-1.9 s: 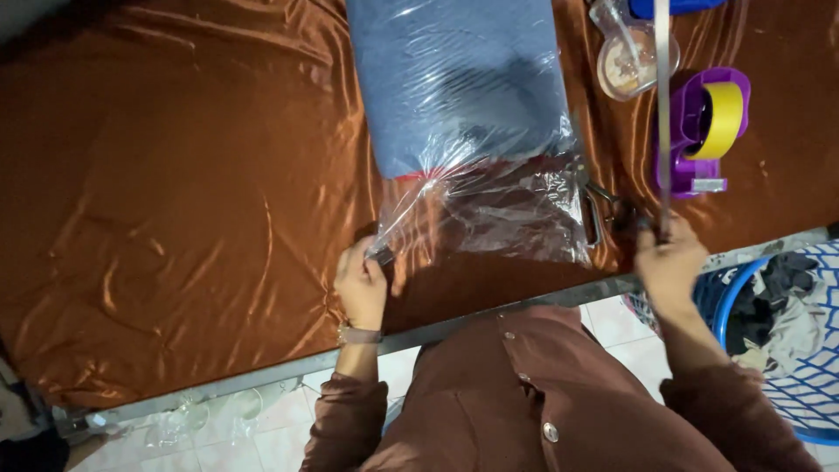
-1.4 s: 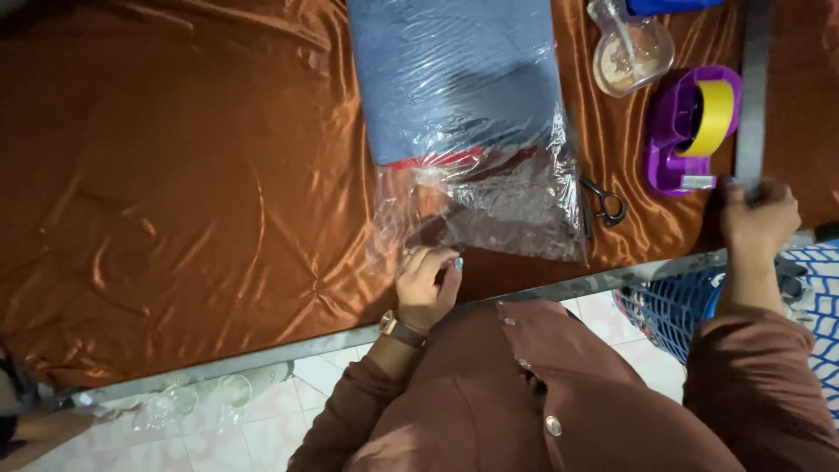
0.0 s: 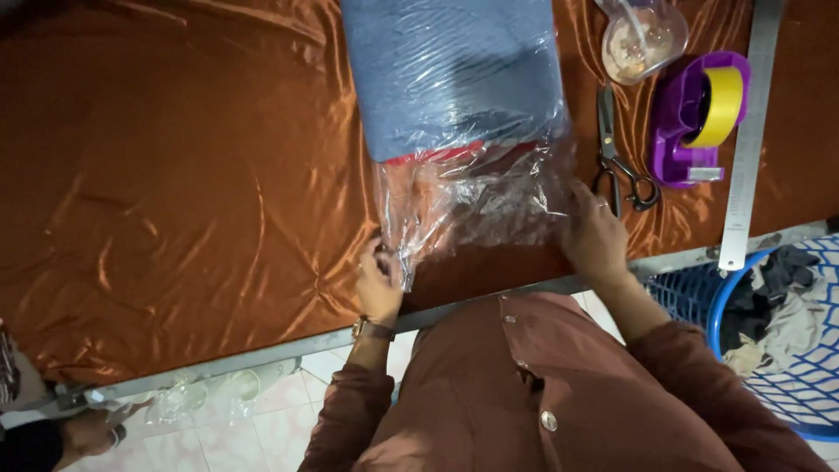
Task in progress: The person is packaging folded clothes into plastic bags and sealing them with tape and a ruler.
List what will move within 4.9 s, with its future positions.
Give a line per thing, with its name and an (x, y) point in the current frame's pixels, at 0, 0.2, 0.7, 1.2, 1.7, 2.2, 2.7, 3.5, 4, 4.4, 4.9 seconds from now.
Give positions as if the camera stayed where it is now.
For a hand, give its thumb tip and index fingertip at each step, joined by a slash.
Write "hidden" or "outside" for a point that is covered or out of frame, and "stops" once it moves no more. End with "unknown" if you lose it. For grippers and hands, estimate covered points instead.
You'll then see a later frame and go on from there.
folded clothes in clear plastic bag: (456, 66) (460, 72) (466, 71) (475, 71) (462, 73) (462, 75) (458, 74) (451, 82) (462, 83) stops
metal ruler: (752, 128) (752, 128) (752, 128) (752, 128) (752, 128) (752, 128) (752, 128) (752, 128) (585, 178) (457, 216) (465, 217)
left hand: (393, 260)/(372, 242) (383, 262)/(381, 243) (437, 254)/(440, 246) (453, 261)/(461, 249) (428, 251)/(438, 237) (456, 248)/(467, 228) (461, 233)/(480, 224) (458, 249)/(465, 238) (459, 250)/(467, 236) (462, 245)/(466, 238) (459, 232)/(462, 229)
right hand: (570, 216)/(577, 183) (627, 215)/(623, 196) (499, 243)/(491, 230) (493, 240)/(482, 232) (672, 210)/(688, 200) (587, 214)/(586, 195) (482, 247)/(478, 226) (772, 168)/(810, 158) (807, 174)/(812, 172) (537, 201)/(514, 195) (506, 247)/(514, 214)

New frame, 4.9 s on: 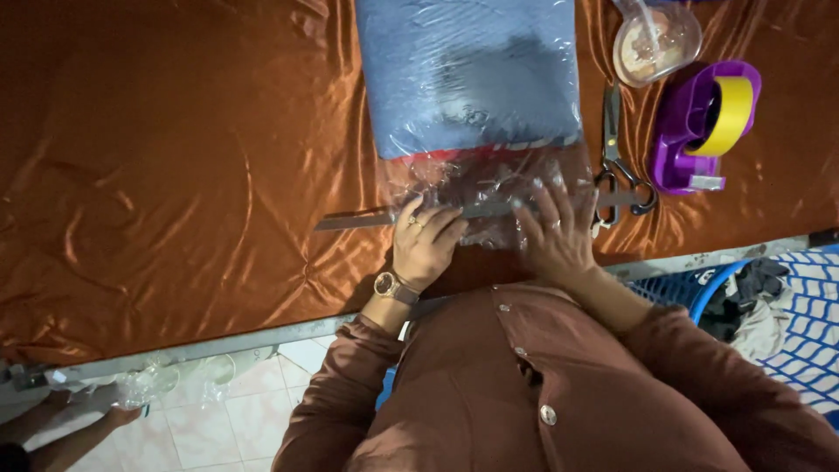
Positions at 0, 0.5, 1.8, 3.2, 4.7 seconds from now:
folded clothes in clear plastic bag: (469, 66) (474, 64) (480, 64) (480, 73) (481, 43)
metal ruler: (475, 210) (488, 201) (487, 198) (473, 193) (527, 161)
left hand: (458, 225)/(462, 222) (401, 234)/(403, 228) (430, 214)/(441, 202) (393, 205)/(401, 192) (497, 172)/(494, 88)
right hand: (505, 242)/(516, 209) (578, 206)/(558, 190) (569, 200)/(562, 199) (561, 203)/(585, 184) (692, 226)/(688, 227)

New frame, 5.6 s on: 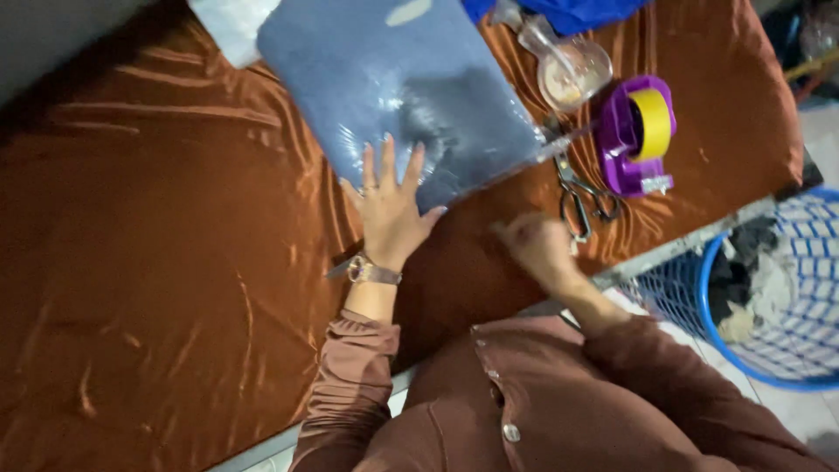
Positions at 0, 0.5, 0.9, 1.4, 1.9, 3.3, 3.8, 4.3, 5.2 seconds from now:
folded clothes in clear plastic bag: (400, 92) (398, 87) (397, 89) (398, 85) (402, 75) (382, 103) (399, 95) (394, 115) (393, 128)
metal ruler: (469, 194) (469, 194) (469, 194) (469, 194) (469, 194) (469, 194) (469, 194) (469, 194) (432, 229)
black-handled scissors: (568, 177) (568, 177) (568, 177) (568, 175) (568, 140) stops
purple dispenser with yellow tape: (634, 135) (654, 104) (664, 64) (653, 73) stops
left hand: (441, 213)/(420, 145) (436, 218)/(418, 148) (432, 222)/(414, 155) (437, 220)/(417, 151) (438, 218)/(419, 150) (476, 186)/(451, 128) (479, 199)/(463, 132) (461, 214)/(452, 158) (358, 277)/(354, 277)
right hand: (499, 227)/(513, 233) (660, 158)/(689, 138) (690, 122)/(738, 96) (564, 220)/(611, 192) (638, 138)/(662, 120) (519, 180)/(525, 199) (693, 118)/(684, 128) (722, 151)/(726, 157) (393, 270)/(415, 288)

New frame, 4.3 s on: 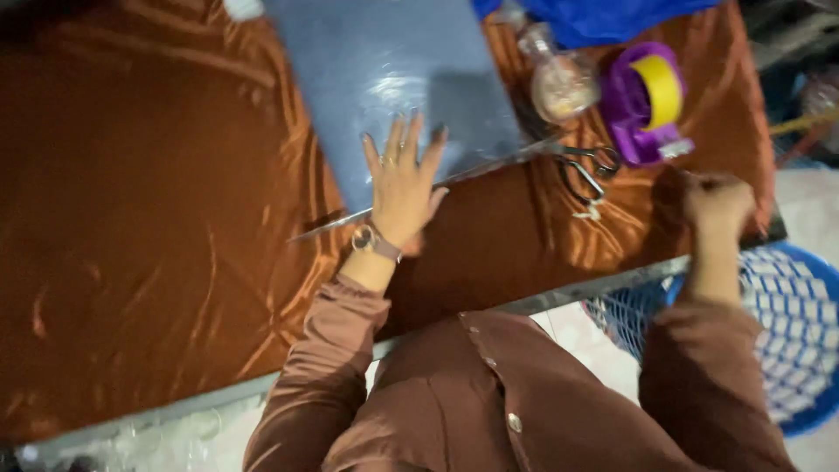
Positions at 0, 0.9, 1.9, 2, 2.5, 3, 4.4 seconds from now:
folded clothes in clear plastic bag: (393, 79) (401, 95) (379, 150) (376, 146) (388, 125) (484, 138) (404, 158)
metal ruler: (443, 182) (412, 202) (439, 278) (476, 281) (710, 99) outside outside
left hand: (442, 189)/(442, 130) (333, 235)/(329, 233) (257, 275)/(266, 270) (246, 275)/(258, 264) (308, 246)/(278, 206) (460, 256)/(467, 244) (354, 268)/(343, 257)
right hand: (692, 173)/(695, 180) (369, 238)/(388, 260) (503, 288)/(499, 284) (545, 292)/(543, 288) (703, 144)/(698, 134) outside (572, 191)/(604, 184)

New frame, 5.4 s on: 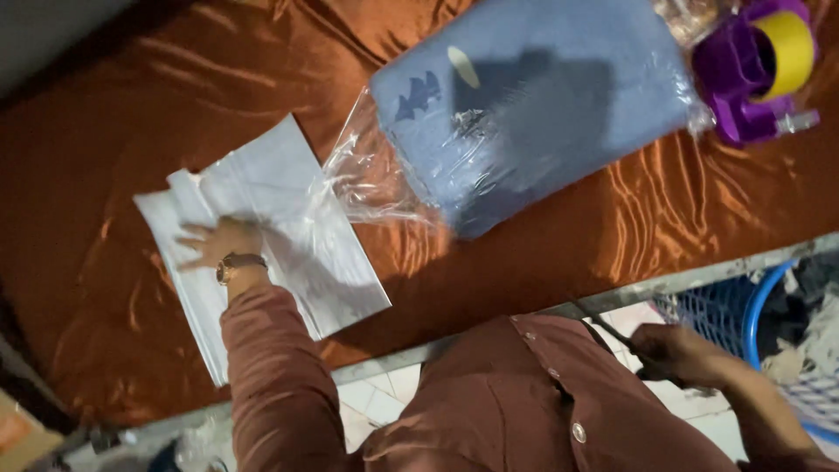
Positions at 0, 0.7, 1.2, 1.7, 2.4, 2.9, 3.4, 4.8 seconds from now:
folded clothes in clear plastic bag: (531, 105) (593, 96) (614, 104) (623, 69) stops
black-handled scissors: (627, 341) (483, 270) (465, 239) (464, 195) (458, 158) (458, 158) (458, 158) (471, 208)
folded length of clear plastic bag tubing: (262, 249) (298, 240) (298, 240) (300, 228) (331, 209) (273, 236) (16, 360) (157, 207)
left hand: (270, 216)/(230, 203) (394, 182)/(397, 180) (407, 197)/(401, 190) (264, 215)/(246, 222) (320, 264)/(311, 255) (286, 271)/(252, 262) (90, 349)/(11, 369) (463, 223)/(454, 194)
right hand: (635, 363)/(636, 359) (486, 304)/(480, 287) (459, 253)/(472, 267) (471, 218)/(487, 200) (398, 251)/(405, 237) (420, 311)/(421, 304) (537, 255)/(536, 244) (524, 238)/(526, 227)

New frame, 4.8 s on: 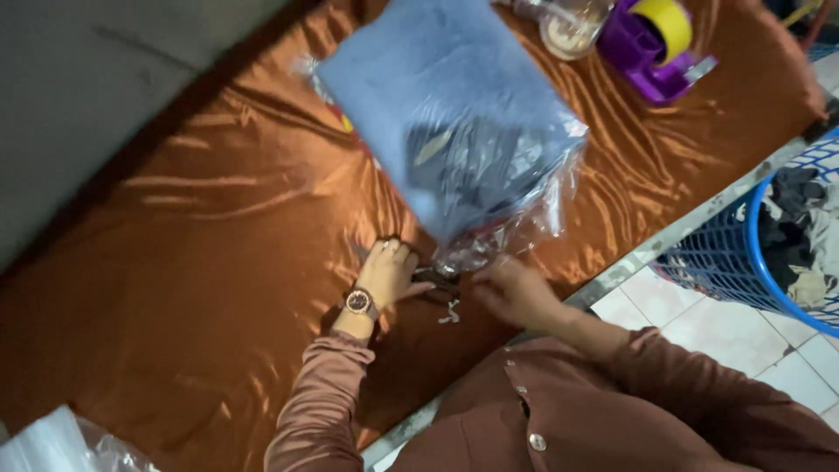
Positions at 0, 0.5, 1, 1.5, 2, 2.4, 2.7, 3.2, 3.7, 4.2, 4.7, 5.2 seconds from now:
folded clothes in clear plastic bag: (452, 118) (452, 118) (413, 94) (403, 109) (390, 132) (388, 130) (395, 135) (398, 134) stops
black-handled scissors: (422, 275) (463, 287) (750, 9) (620, 90) stops
clear spray bottle: (572, 22) (572, 22) (572, 22) (572, 22) (514, 26) (528, 86) (565, 253) (540, 253) (493, 265) (499, 237) (509, 247) (521, 250)
left hand: (430, 283)/(413, 259) (460, 270)/(466, 265) (483, 149)/(463, 103) (462, 271)/(432, 247) (427, 270)/(425, 250) (410, 274)/(409, 259) (425, 229)/(431, 227) (448, 243)/(447, 241) (454, 254)/(450, 251) (464, 261)/(462, 259) (471, 260)/(465, 259) (465, 257)/(461, 259)
right hand: (485, 283)/(483, 272) (468, 332)/(439, 272) (738, 57)/(748, 44) (617, 98)/(618, 91) (472, 25)/outside (517, 19)/(527, 11) (559, 258)/(508, 217) (497, 241)/(501, 217) (456, 257)/(461, 242) (535, 164)/(509, 161) (514, 178)/(500, 177) (522, 207)/(519, 185)

